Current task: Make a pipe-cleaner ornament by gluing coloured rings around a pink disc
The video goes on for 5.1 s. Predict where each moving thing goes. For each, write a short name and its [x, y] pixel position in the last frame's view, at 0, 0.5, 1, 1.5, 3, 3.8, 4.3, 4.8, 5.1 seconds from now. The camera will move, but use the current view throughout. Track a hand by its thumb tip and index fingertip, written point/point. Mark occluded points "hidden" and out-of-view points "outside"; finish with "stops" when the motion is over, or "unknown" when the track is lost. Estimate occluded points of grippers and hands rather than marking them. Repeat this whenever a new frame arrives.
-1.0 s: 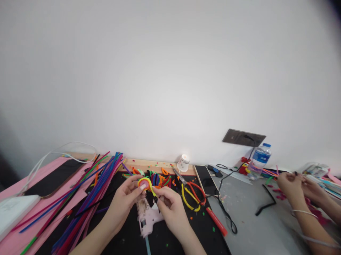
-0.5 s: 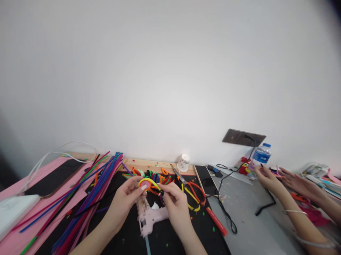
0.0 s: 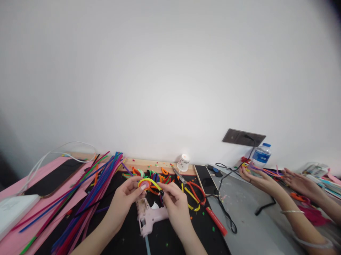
pink disc ornament with orange and yellow pipe-cleaner rings: [145, 185] [146, 187] [145, 184] [145, 185] [137, 180] [138, 180] [143, 185] [147, 190] [146, 189]
pale pink hot glue gun: [149, 216] [149, 216] [149, 216] [149, 216] [148, 216] [217, 192] [239, 202] [241, 204] [241, 204]
left hand: [146, 185]/[144, 180] [148, 188]/[146, 184] [147, 185]/[144, 180] [147, 187]/[146, 178] [139, 180]/[138, 174] [140, 184]/[137, 174] [144, 187]/[143, 178] [149, 190]/[149, 185] [149, 189]/[149, 185]
right hand: [164, 194]/[157, 186] [165, 193]/[157, 188] [164, 193]/[155, 188] [164, 193]/[154, 189] [169, 224]/[157, 209] [229, 207]/[225, 201] [248, 213]/[248, 213] [160, 201]/[153, 188] [160, 195]/[151, 189]

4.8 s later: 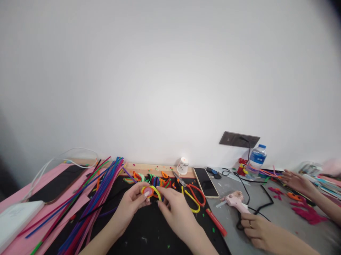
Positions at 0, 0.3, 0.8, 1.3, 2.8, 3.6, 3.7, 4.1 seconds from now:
pink disc ornament with orange and yellow pipe-cleaner rings: [148, 191] [148, 191] [149, 191] [150, 190] [154, 196] stops
left hand: [151, 192]/[150, 187] [151, 190]/[150, 187] [153, 191]/[152, 187] [152, 191]/[151, 181] [155, 199]/[152, 191] [148, 191]/[150, 186] stops
right hand: [161, 202]/[154, 190] [161, 197]/[152, 191] [158, 202]/[151, 204] [157, 201]/[152, 205] [156, 198]/[160, 203] stops

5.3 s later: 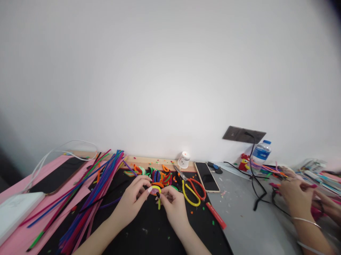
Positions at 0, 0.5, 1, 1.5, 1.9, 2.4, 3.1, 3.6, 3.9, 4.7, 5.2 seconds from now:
pink disc ornament with orange and yellow pipe-cleaner rings: [155, 191] [155, 191] [155, 191] [154, 191] [157, 191] [155, 192] [154, 195] [153, 196] [155, 193] [154, 196] [152, 197]
left hand: [150, 189]/[151, 192] [149, 189]/[152, 193] [147, 188]/[152, 194] [147, 183]/[151, 182] [147, 189]/[151, 188] [147, 191]/[152, 192] [153, 193]/[152, 200] [153, 190]/[153, 194] [147, 180]/[143, 188] [152, 191]/[151, 199] [152, 188]/[149, 200]
right hand: [158, 193]/[159, 198] [158, 193]/[159, 197] [159, 195]/[159, 198] [164, 194]/[159, 195] [167, 192]/[160, 193] [164, 193]/[159, 197] [163, 195]/[158, 199] [159, 196]/[159, 199] [158, 193]/[161, 197] [155, 197]/[158, 201] [155, 199]/[158, 201]

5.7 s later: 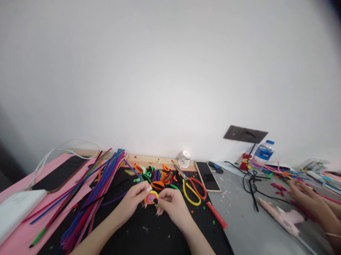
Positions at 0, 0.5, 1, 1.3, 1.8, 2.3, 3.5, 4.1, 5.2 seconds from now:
pink disc ornament with orange and yellow pipe-cleaner rings: [151, 198] [153, 196] [153, 196] [153, 196] [153, 195] [153, 195] [151, 190] [153, 192] [156, 193]
left hand: [152, 187]/[148, 197] [155, 191]/[151, 197] [153, 190]/[152, 196] [152, 189]/[152, 199] [152, 189]/[150, 199] [151, 191]/[157, 190] [153, 185]/[154, 185] [154, 188]/[156, 189] [153, 186]/[155, 182]
right hand: [154, 200]/[157, 203] [156, 199]/[158, 201] [156, 198]/[158, 201] [155, 198]/[159, 201] [154, 198]/[158, 203] [154, 199]/[158, 202] [159, 196]/[152, 193] [157, 195]/[156, 198] [158, 193]/[160, 194]

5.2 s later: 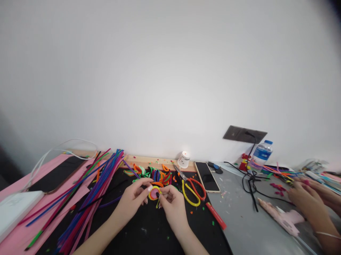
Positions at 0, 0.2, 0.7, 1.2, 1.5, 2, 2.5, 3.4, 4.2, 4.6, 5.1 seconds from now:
pink disc ornament with orange and yellow pipe-cleaner rings: [155, 193] [154, 195] [153, 196] [155, 199] [155, 200] [155, 200] [155, 201] [157, 206] [155, 210] stops
small black clip: hidden hidden [162, 192] [167, 187] [167, 188] [167, 187] [166, 188] [167, 187] hidden hidden [164, 194]
left hand: [151, 186]/[154, 183] [155, 193]/[158, 191] [156, 192]/[156, 192] [157, 196]/[156, 194] [157, 196]/[155, 195] [156, 196]/[155, 195] [156, 196]/[157, 198] [161, 201]/[157, 204] [160, 204]/[156, 205] [161, 204]/[156, 206] [158, 205]/[154, 207]
right hand: [157, 193]/[159, 194] [157, 195]/[157, 196] [162, 192]/[162, 189] [166, 185]/[165, 194] [166, 185]/[166, 194] [166, 185]/[166, 194] [166, 185]/[166, 194] [166, 184]/[167, 191] [158, 196]/[162, 199] [161, 194]/[165, 199] [163, 192]/[162, 192]

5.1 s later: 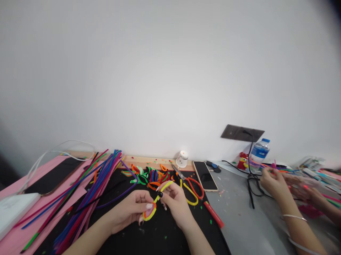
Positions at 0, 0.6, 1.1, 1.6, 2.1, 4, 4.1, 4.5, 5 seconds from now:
pink disc ornament with orange and yellow pipe-cleaner rings: [149, 211] [149, 212] [150, 211] [150, 206] [149, 198] [150, 201] [150, 199] [150, 199] [144, 195]
pale pink hot glue gun: [298, 187] [298, 187] [298, 187] [298, 187] [298, 187] hidden [250, 211] [232, 194] [185, 201]
small black clip: [160, 194] [163, 191] [165, 187] [172, 181] [194, 173] hidden hidden hidden hidden
left hand: [154, 205]/[150, 207] [155, 206]/[151, 206] [156, 205]/[151, 206] [155, 201]/[151, 202] [153, 194]/[150, 195] [154, 195]/[150, 198] [154, 194]/[150, 197] [152, 194]/[150, 196] [146, 189]/[143, 190]
right hand: [159, 192]/[159, 192] [161, 190]/[165, 195] [164, 186]/[167, 193] [171, 180]/[174, 191] [196, 174]/[193, 172] unknown

